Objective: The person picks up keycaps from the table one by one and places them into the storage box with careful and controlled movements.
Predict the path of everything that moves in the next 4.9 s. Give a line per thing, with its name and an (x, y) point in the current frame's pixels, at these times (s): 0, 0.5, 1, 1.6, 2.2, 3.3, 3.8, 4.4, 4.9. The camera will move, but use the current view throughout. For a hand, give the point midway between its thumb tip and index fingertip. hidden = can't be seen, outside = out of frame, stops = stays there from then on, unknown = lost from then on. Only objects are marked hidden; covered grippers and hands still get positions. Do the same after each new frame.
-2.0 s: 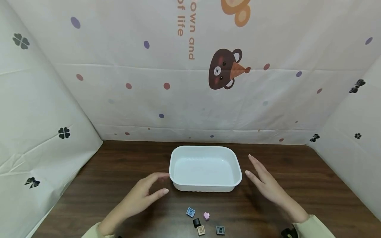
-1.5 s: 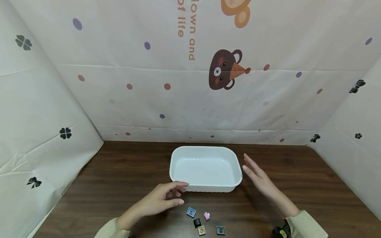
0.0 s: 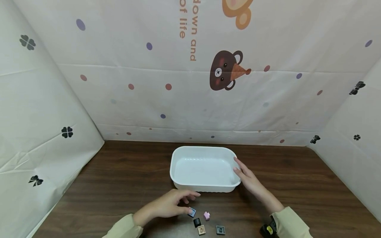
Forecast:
blue keycap: (192, 212) (192, 212) (192, 211) (192, 210) (192, 200) (196, 172) (197, 167) (199, 165) (200, 166)
left hand: (197, 206) (198, 213) (197, 215) (195, 215) (196, 204) (201, 174) (201, 170) (203, 167) (205, 168)

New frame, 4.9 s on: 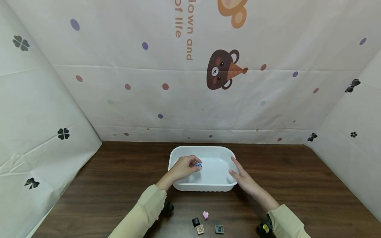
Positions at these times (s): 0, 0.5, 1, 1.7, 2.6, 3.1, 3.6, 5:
blue keycap: (198, 165) (199, 168) (198, 167) (198, 173) stops
left hand: (203, 167) (203, 170) (202, 172) (203, 170) (201, 166) (199, 168) (200, 175) (202, 207)

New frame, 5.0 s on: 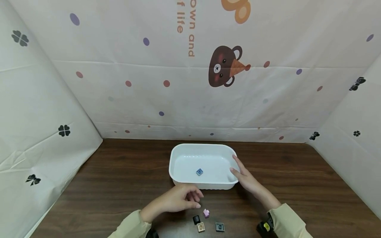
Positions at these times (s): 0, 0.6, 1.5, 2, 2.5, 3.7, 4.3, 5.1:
black keycap: (196, 219) (196, 219) (197, 220) (197, 219) (197, 216) (199, 199) (202, 189) (203, 177)
left hand: (203, 206) (200, 220) (197, 224) (197, 224) (198, 220) (201, 204) (203, 193) (205, 180)

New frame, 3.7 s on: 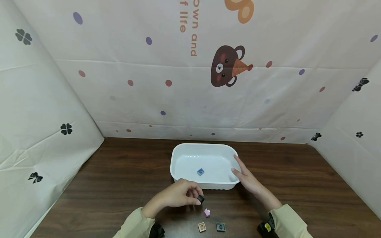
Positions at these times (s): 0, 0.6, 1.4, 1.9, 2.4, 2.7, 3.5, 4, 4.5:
black keycap: (201, 199) (203, 189) (204, 176) (204, 172) (205, 168) (204, 166) (202, 161) (201, 159) (199, 159)
left hand: (202, 204) (205, 192) (206, 180) (206, 175) (206, 170) (206, 168) (204, 163) (203, 161) (201, 161)

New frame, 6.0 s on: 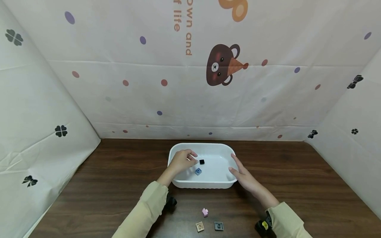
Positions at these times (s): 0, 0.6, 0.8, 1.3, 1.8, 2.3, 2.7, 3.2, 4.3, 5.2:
left hand: (198, 160) (202, 161) (204, 165) (207, 171) (211, 180) (214, 194) (214, 200) (214, 206) (210, 214) (210, 214)

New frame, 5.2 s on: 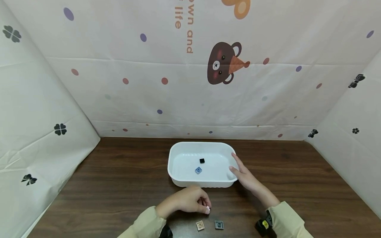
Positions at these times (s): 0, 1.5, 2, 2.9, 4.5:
pink keycap: (208, 210) (210, 196) (211, 187) (207, 172) (203, 165)
left hand: (211, 213) (215, 198) (215, 190) (210, 175) (205, 167)

